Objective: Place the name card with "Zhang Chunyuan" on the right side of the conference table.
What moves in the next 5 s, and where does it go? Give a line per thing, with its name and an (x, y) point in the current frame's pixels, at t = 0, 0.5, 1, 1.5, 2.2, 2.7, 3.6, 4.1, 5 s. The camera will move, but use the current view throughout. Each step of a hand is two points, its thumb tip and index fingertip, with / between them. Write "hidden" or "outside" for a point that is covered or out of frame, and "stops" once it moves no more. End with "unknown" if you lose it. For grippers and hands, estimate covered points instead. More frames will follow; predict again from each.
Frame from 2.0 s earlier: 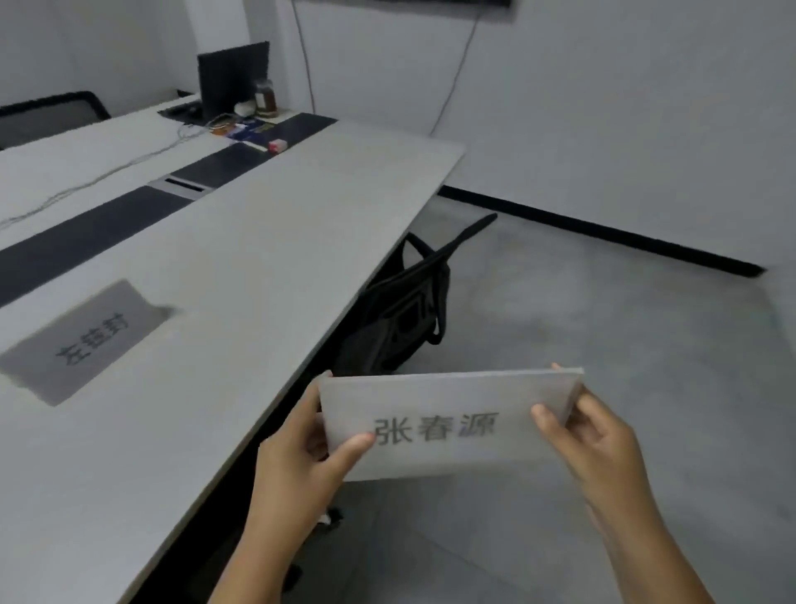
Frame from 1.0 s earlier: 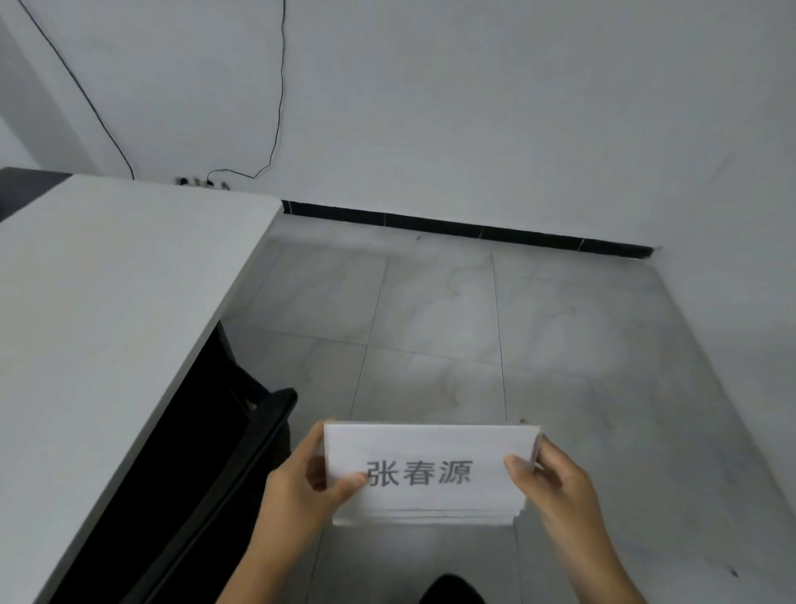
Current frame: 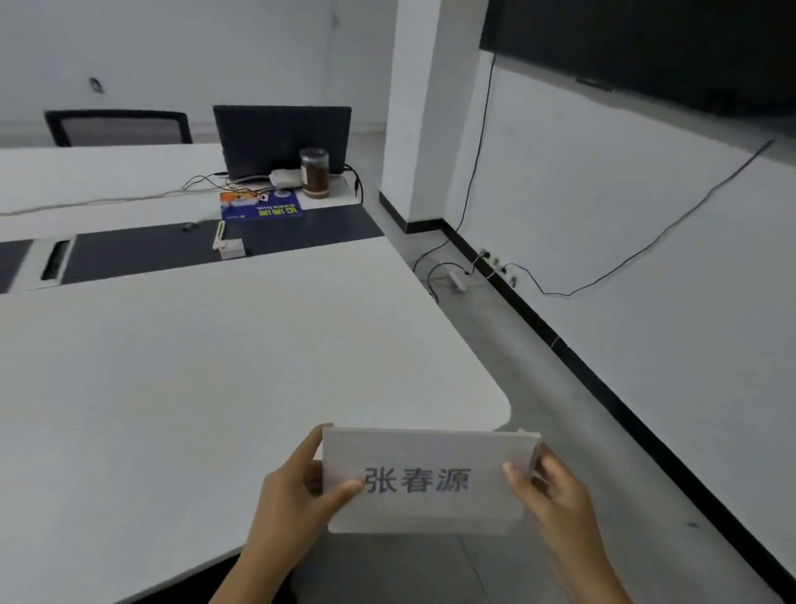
white name card 张春源 (Zhang Chunyuan): (428, 479) (339, 356) (338, 312) (306, 270) (115, 379) (111, 375) (88, 366) (88, 369) (72, 367)
left hand: (362, 488)/(347, 436) (290, 372)/(265, 335) (303, 317)/(265, 302) (253, 289)/(242, 262) (38, 372)/(12, 372) (45, 384)/outside (39, 387)/outside (43, 392)/outside (57, 404)/(3, 401)
right hand: (504, 471)/(503, 447) (380, 348)/(383, 322) (367, 298)/(370, 265) (349, 252)/(352, 231) (160, 355)/(175, 333) (160, 354)/(171, 335) (137, 346)/(146, 328) (135, 348)/(148, 330) (134, 353)/(147, 324)

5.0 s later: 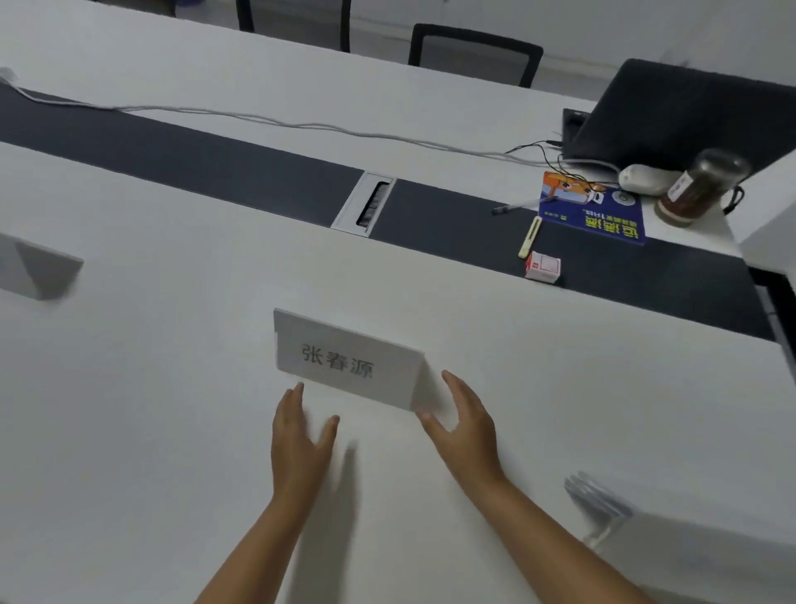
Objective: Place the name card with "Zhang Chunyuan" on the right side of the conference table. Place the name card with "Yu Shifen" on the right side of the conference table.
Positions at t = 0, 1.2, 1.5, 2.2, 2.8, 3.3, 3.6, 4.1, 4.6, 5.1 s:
white name card 余世芬 (Yu Shifen): (696, 548) outside outside outside outside (751, 437) (780, 497) outside (662, 273) (614, 294)
left hand: (331, 415)/(295, 380) outside outside outside outside outside outside outside (682, 298)/(645, 305) (630, 312)/(598, 325)
right hand: (418, 405)/(440, 365) outside outside outside outside (763, 364)/(751, 337) (787, 424)/(749, 402) outside (681, 232)/(653, 208) (624, 250)/(599, 234)

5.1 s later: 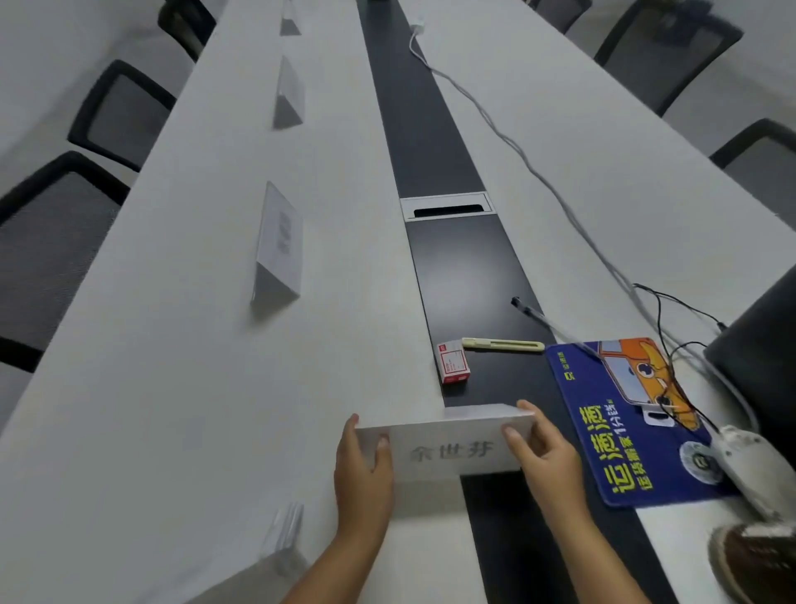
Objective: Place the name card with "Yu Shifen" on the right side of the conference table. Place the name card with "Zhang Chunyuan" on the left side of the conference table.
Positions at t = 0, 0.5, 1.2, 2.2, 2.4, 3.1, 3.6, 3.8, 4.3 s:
white name card 张春源 (Zhang Chunyuan): (236, 575) (236, 575) (236, 575) (236, 575) outside (228, 578) outside outside outside
left hand: (381, 432)/(357, 406) (396, 436)/(372, 407) (399, 442)/(374, 409) outside outside outside outside outside outside
right hand: (505, 429)/(518, 394) (517, 422)/(525, 390) (520, 428)/(529, 395) outside/(313, 532) outside/(281, 509) (245, 603)/(236, 598) outside outside unknown

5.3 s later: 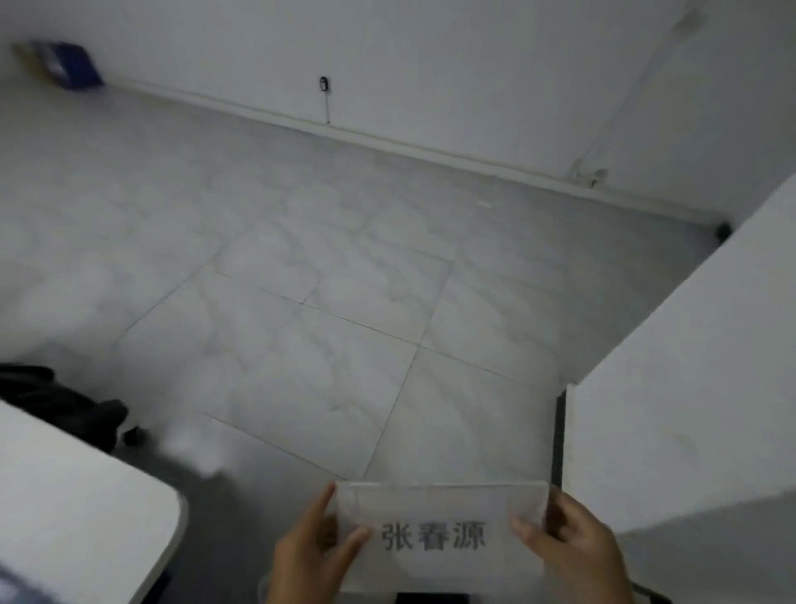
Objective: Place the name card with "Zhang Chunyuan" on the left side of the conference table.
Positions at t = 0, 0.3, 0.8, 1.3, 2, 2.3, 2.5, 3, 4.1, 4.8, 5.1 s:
white name card 张春源 (Zhang Chunyuan): (440, 536) (396, 369) (242, 259) (125, 180) outside outside outside outside outside outside outside
left hand: (388, 536)/(349, 474) (336, 397)/(321, 358) (200, 274)/(168, 261) (92, 209)/(65, 205) outside outside outside outside outside outside outside
right hand: (509, 514)/(520, 481) (443, 352)/(443, 323) (285, 246)/(281, 227) (151, 164)/(140, 148) outside outside outside outside outside outside outside

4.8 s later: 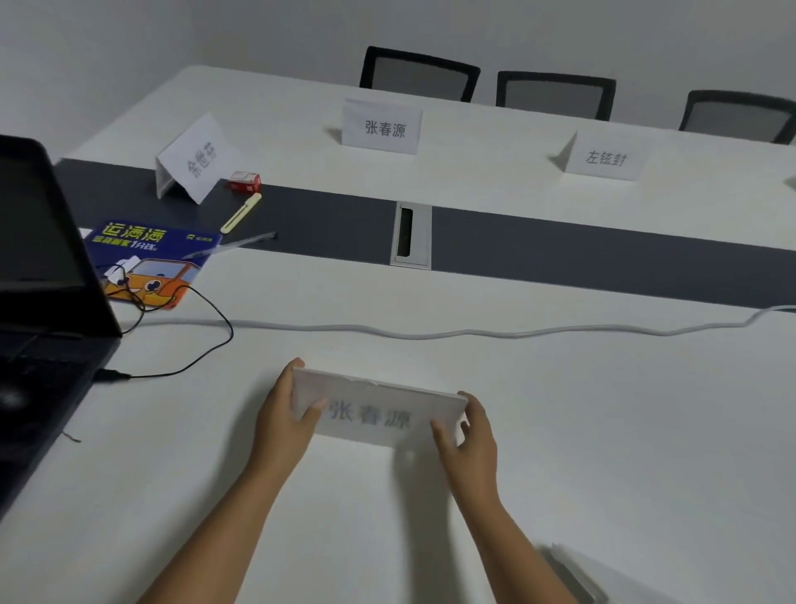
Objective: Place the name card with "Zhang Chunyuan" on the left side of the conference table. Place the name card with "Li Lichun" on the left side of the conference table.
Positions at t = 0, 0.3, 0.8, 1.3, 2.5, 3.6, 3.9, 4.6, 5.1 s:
white name card 张春源 (Zhang Chunyuan): (376, 411) (376, 402) (372, 393) (364, 394) (333, 400) (321, 383) stops
white name card 李利春 (Li Lichun): (609, 583) (609, 583) (609, 583) (609, 583) (609, 583) outside (571, 595) (576, 551) (774, 480)
left hand: (321, 400)/(303, 359) (323, 400)/(301, 356) (319, 386)/(302, 345) (307, 387)/(292, 344) (272, 401)/(257, 355) outside/(593, 554) outside/(582, 595) outside outside/(762, 417)
right hand: (430, 417)/(455, 390) (432, 399)/(454, 371) (426, 390)/(449, 366) (421, 389)/(441, 365) (390, 402)/(411, 373) outside outside outside outside

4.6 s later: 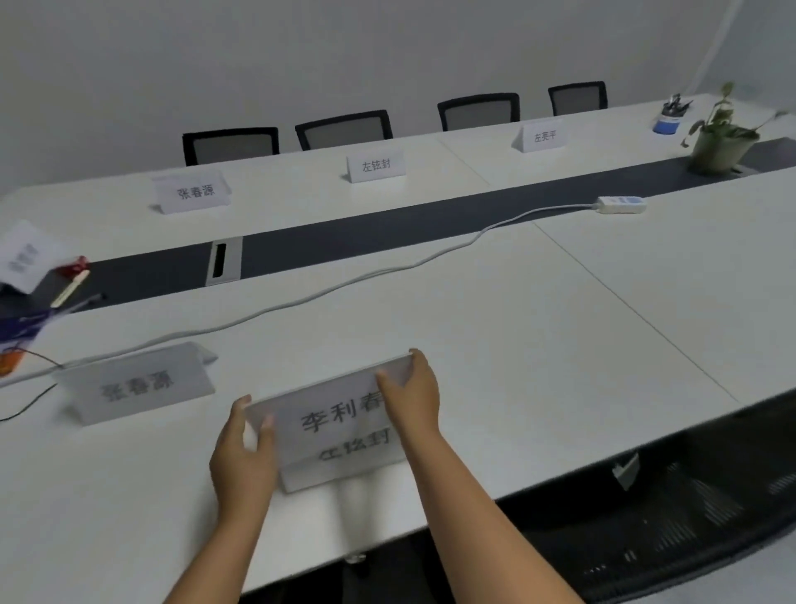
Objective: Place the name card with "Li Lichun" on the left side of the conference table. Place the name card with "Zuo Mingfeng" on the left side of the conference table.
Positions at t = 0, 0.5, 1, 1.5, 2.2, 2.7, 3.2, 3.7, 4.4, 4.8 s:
white name card 李利春 (Li Lichun): (333, 410) (453, 306) (464, 319) (465, 312) (466, 304) (467, 306) (462, 309) stops
white name card 左铉封 (Zuo Mingfeng): (345, 457) (345, 457) (345, 457) (345, 457) (345, 457) (345, 457) (345, 457) (345, 457) (349, 444) (329, 443)
left hand: (272, 414)/(258, 395) (386, 288)/(382, 278) (415, 307)/(415, 302) (422, 308)/(421, 299) (425, 299)/(422, 292) (425, 299)/(422, 291) (418, 301)/(416, 294) (403, 307)/(394, 292) (294, 448)/(275, 424) (272, 431)/(264, 407)
right hand: (380, 367)/(410, 344) (485, 272)/(505, 263) (495, 291)/(511, 285) (494, 285)/(504, 274) (497, 278)/(504, 270) (499, 281)/(509, 271) (495, 285)/(502, 277) (489, 290)/(509, 281) (387, 415)/(412, 389) (381, 426)/(397, 421)

